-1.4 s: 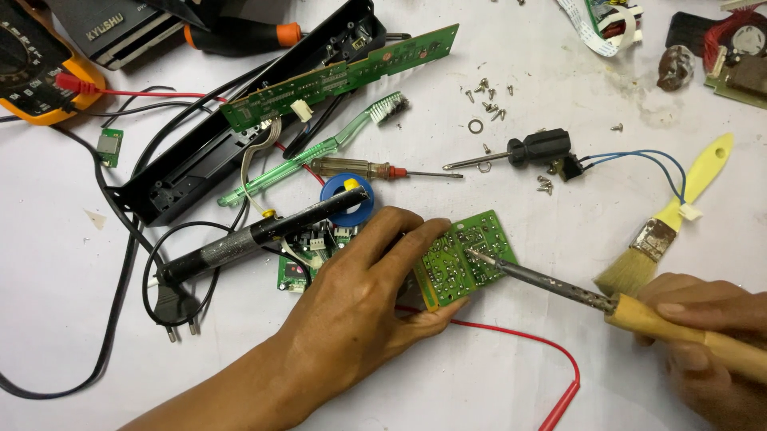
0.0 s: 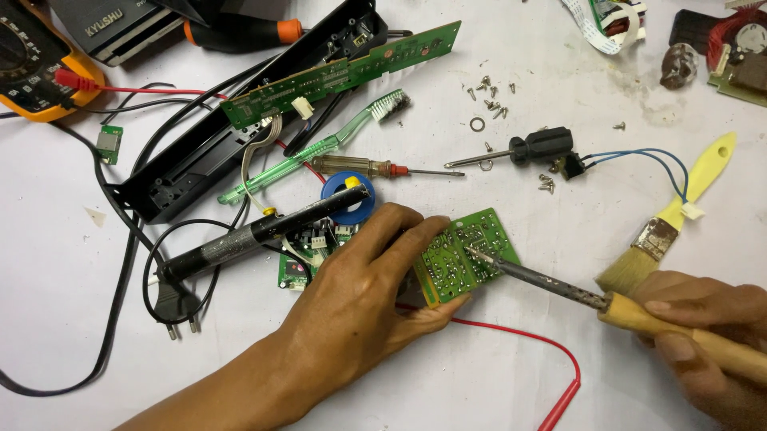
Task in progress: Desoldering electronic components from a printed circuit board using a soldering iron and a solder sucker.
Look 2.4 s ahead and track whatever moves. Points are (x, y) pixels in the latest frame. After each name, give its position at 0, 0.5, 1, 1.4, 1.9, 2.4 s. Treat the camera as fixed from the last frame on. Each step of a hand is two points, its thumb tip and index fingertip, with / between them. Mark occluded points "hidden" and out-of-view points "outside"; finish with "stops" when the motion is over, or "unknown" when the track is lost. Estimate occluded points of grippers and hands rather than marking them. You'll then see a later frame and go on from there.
soldering iron with wooden handle: (618, 309) (618, 308) (625, 315) (624, 313) (619, 316) (617, 329)
right hand: (673, 338)/(664, 309) (675, 338)/(667, 311) (696, 347)/(675, 308) (690, 348)/(671, 305) (681, 352)/(665, 310) (667, 369)/(655, 327)

